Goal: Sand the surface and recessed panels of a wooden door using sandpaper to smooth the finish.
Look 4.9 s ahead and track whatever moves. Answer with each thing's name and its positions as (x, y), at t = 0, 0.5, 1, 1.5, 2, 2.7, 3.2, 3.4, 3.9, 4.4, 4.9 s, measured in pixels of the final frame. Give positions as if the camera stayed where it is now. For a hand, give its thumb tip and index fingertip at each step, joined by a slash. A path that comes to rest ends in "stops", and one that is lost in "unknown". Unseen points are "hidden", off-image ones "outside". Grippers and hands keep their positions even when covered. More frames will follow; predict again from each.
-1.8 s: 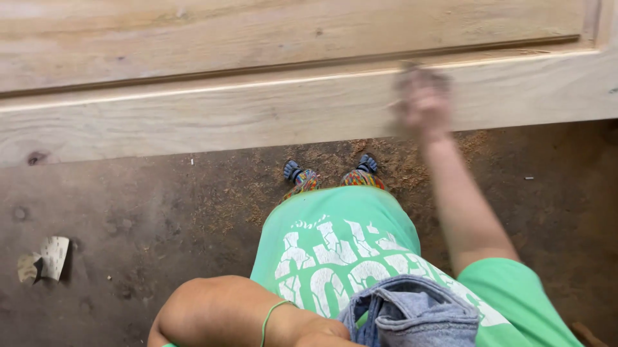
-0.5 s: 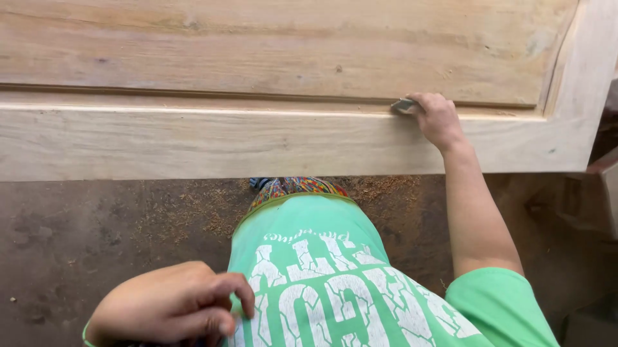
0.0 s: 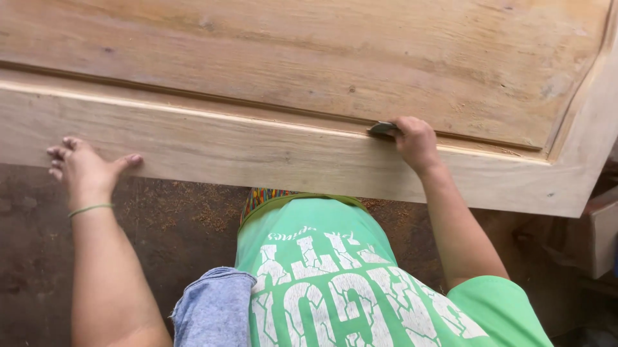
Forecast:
folded dark gray sandpaper: (385, 129) (242, 118) (252, 111) (259, 110) (318, 103) (275, 118) (378, 132) (375, 135) (322, 122) (350, 122) (339, 128)
left hand: (143, 156)/(68, 136) (141, 155)/(78, 143) (141, 150)/(73, 132) (140, 149)/(78, 125) (134, 138)/(117, 118) (211, 148)/(195, 109) (297, 157)/(297, 120) (300, 155)/(299, 119) (298, 147)/(296, 115) stops
right hand: (392, 124)/(388, 127) (255, 117)/(249, 113) (272, 116)/(258, 115) (279, 115)/(263, 110) (335, 107)/(325, 108) (289, 126)/(276, 117) (396, 144)/(380, 130) (393, 138)/(379, 130) (337, 123)/(329, 122) (362, 126)/(352, 123) (348, 130)/(340, 128)

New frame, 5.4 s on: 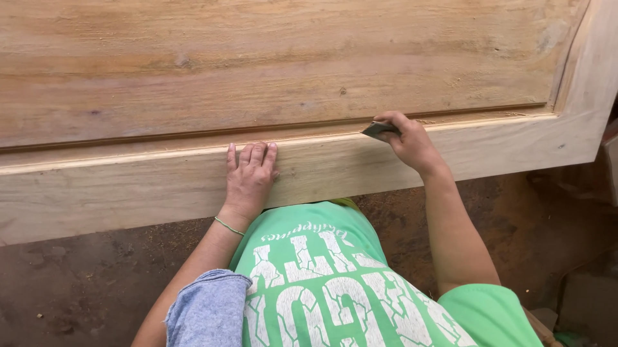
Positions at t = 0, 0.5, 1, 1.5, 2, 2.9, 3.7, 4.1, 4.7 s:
folded dark gray sandpaper: (380, 130) (373, 129) (368, 121) (369, 128) (367, 126) (377, 126) (351, 123) (349, 124) (337, 125)
left hand: (274, 177)/(273, 146) (274, 179)/(272, 145) (269, 185)/(272, 149) (269, 184)/(271, 147) (303, 158)/(299, 129) (359, 133)/(356, 127) (325, 129)/(329, 121) (322, 129)/(328, 121) (311, 132)/(317, 124)
right hand: (378, 137)/(375, 118) (373, 137)/(373, 126) (359, 135)/(368, 112) (372, 145)/(370, 117) (362, 132)/(361, 117) (387, 137)/(397, 122) (369, 128)/(364, 119) (364, 134)/(363, 126) (359, 133)/(352, 126)

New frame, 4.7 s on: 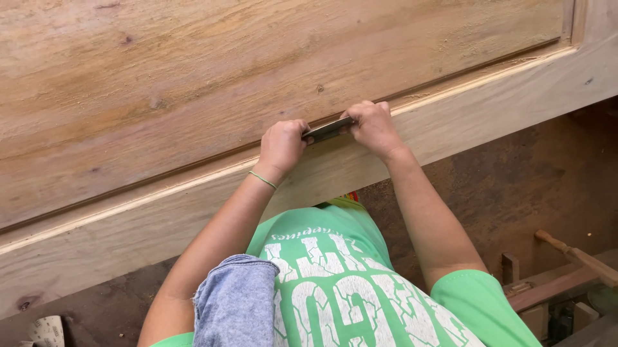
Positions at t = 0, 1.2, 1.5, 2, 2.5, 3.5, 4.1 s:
folded dark gray sandpaper: (327, 129) (337, 141) (319, 153) (313, 155) (329, 158) (345, 142) (375, 141)
left hand: (304, 142)/(308, 133) (309, 144)/(312, 146) (296, 152)/(298, 157) (290, 158)/(293, 157) (305, 159)/(307, 158) (307, 182)/(298, 156) (312, 179)/(296, 156)
right hand: (352, 130)/(342, 126) (359, 133)/(349, 133) (343, 144)/(334, 150) (333, 143)/(329, 152) (349, 147)/(344, 154) (360, 140)/(343, 135) (390, 133)/(372, 128)

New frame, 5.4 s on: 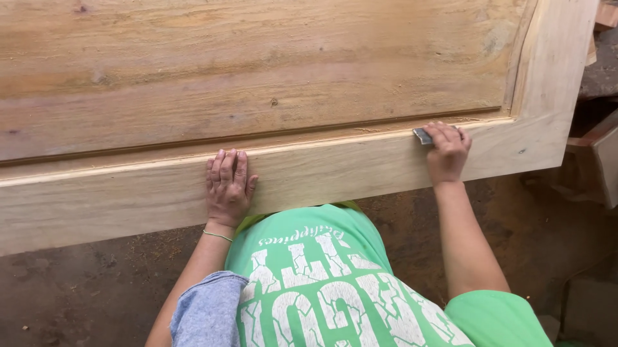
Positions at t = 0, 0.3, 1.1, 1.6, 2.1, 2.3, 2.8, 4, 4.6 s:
folded dark gray sandpaper: (425, 136) (365, 144) (454, 133) (321, 150) (233, 159) (295, 148) (214, 153) (212, 145) (250, 139)
left hand: (260, 176)/(245, 152) (258, 176)/(244, 151) (319, 170)/(308, 145) (246, 174)/(235, 153) (146, 177)/(128, 159) (134, 177)/(121, 159) (123, 169)/(108, 153) (121, 170)/(111, 158) (124, 172)/(113, 158)
right hand: (438, 135)/(421, 125) (379, 142)/(361, 134) (452, 134)/(451, 127) (336, 150)/(322, 146) (247, 157)/(234, 155) (311, 143)/(292, 142) (230, 145)/(210, 147) (227, 139)/(214, 143) (258, 136)/(255, 138)

